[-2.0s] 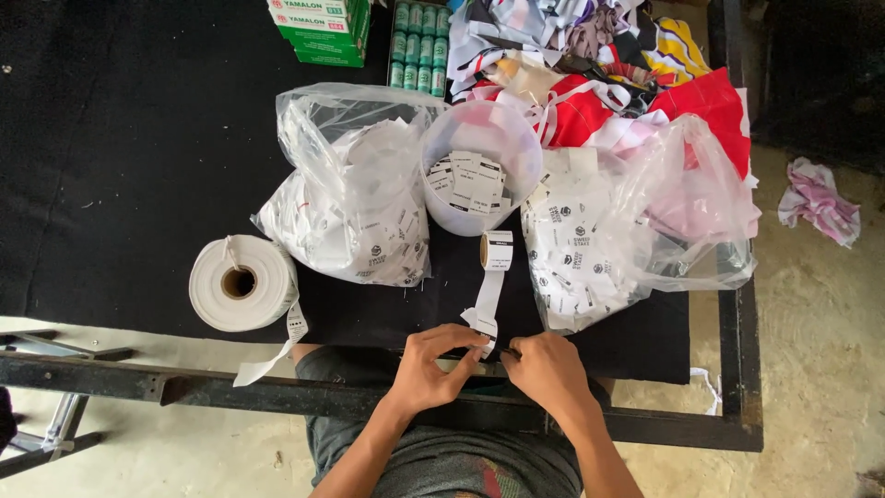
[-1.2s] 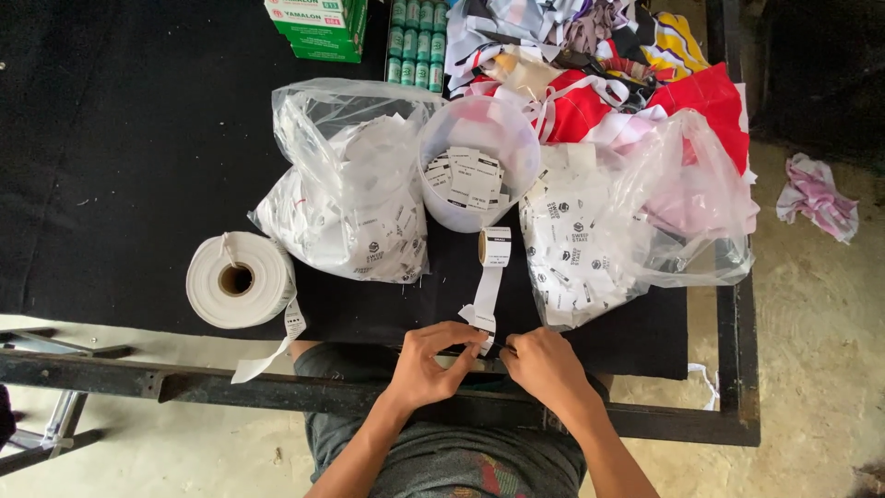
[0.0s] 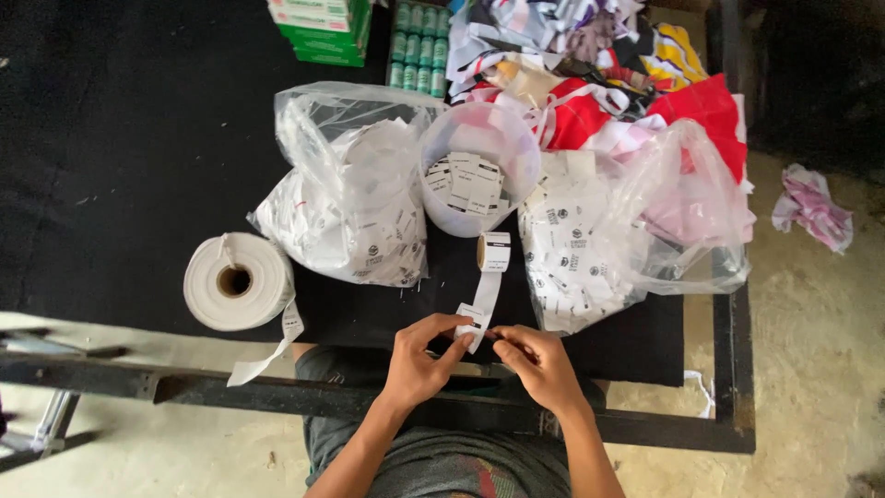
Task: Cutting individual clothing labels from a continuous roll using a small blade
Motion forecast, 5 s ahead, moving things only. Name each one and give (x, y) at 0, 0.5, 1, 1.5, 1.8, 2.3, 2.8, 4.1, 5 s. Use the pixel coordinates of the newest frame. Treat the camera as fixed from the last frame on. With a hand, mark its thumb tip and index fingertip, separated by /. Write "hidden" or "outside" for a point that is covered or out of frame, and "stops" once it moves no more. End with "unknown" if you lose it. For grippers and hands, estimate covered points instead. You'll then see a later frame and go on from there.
left hand: (468, 335)/(473, 323) (479, 344)/(479, 334) stops
right hand: (494, 340)/(484, 334) (489, 342)/(478, 341) (488, 342)/(477, 344) (489, 348)/(483, 356) (490, 347)/(481, 351) stops

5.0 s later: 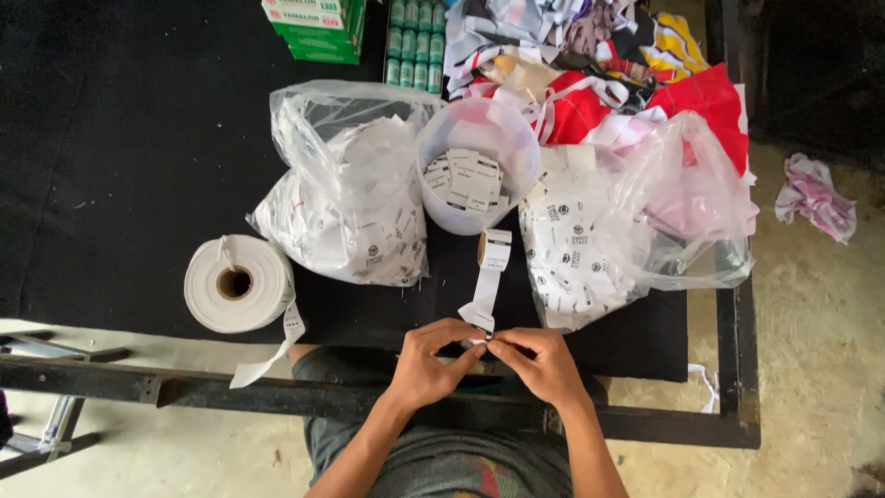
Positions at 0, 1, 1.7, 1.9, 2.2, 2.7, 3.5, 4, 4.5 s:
small snips with red and green handles: (495, 339) (520, 342) (523, 340) (522, 341) (506, 333) (489, 338) (458, 319) (455, 318) (468, 320)
left hand: (485, 347)/(486, 336) (466, 331)/(471, 327) (480, 345)/(484, 331) (480, 342)/(483, 330) (477, 337)/(481, 326) (487, 359)/(487, 320) (459, 331)/(466, 324) (454, 324)/(477, 318) (469, 331)/(478, 317)
right hand: (490, 347)/(483, 347) (497, 343)/(503, 356) (496, 339)/(496, 345) (495, 341)/(500, 346) (499, 343)/(488, 331) (494, 339)/(494, 335) (483, 335)/(476, 315) (495, 337)/(491, 319) (497, 332)/(491, 327)

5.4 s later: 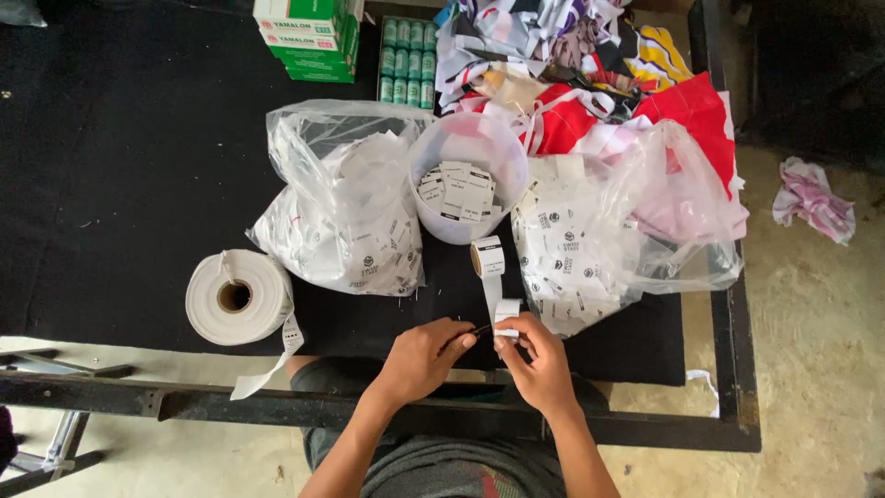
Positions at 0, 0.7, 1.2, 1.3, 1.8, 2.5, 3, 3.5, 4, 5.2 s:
left hand: (472, 339)/(475, 331) (469, 339)/(473, 327) (471, 343)/(476, 334) (471, 344)/(476, 334) (472, 342)/(468, 350) (472, 342)/(470, 348) (472, 341)/(469, 350) (473, 341)/(464, 353) (473, 342)/(468, 351) (471, 338)/(481, 331)

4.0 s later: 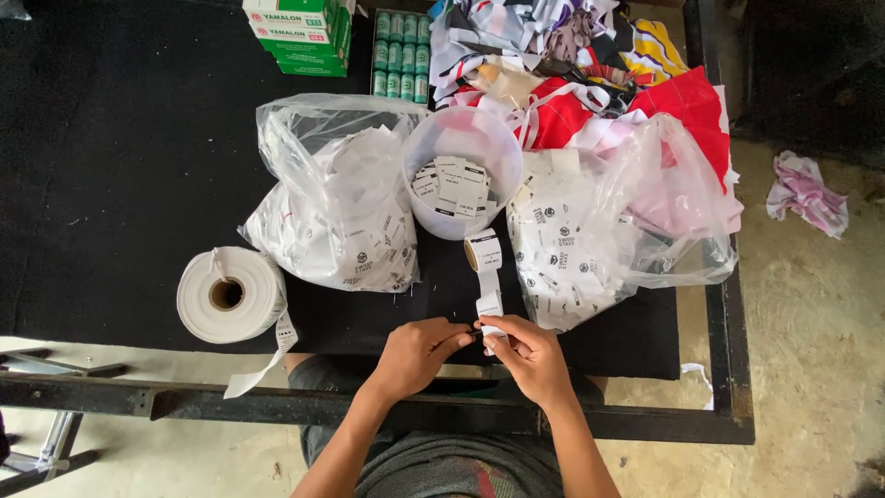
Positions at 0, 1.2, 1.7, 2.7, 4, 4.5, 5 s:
left hand: (468, 337)/(464, 346) (466, 333)/(476, 327) (466, 333)/(475, 328) stops

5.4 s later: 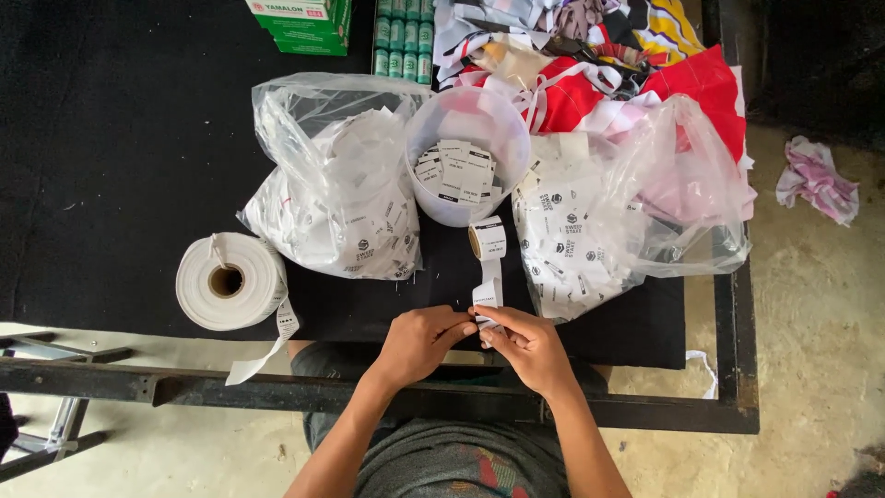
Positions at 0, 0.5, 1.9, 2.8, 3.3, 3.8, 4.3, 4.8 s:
small snips with red and green handles: (474, 320) (473, 320) (474, 321) (459, 298) (464, 307) (458, 300) stops
white printed label piece: hidden hidden hidden (505, 299) (508, 318) (488, 330) (482, 332) (475, 324)
left hand: (472, 323)/(478, 326) (471, 323)/(476, 326) (472, 323)/(477, 326) (468, 309)/(446, 283) (471, 292)/(459, 265) (490, 334)/(480, 342) (480, 337)/(477, 340) (451, 325)/(456, 321)
right hand: (486, 332)/(475, 304) (484, 333)/(474, 305) (481, 332)/(473, 299) (516, 309)/(502, 312) (510, 320)/(519, 326) (502, 329)/(499, 303) (501, 327)/(497, 303) (503, 322)/(499, 313)

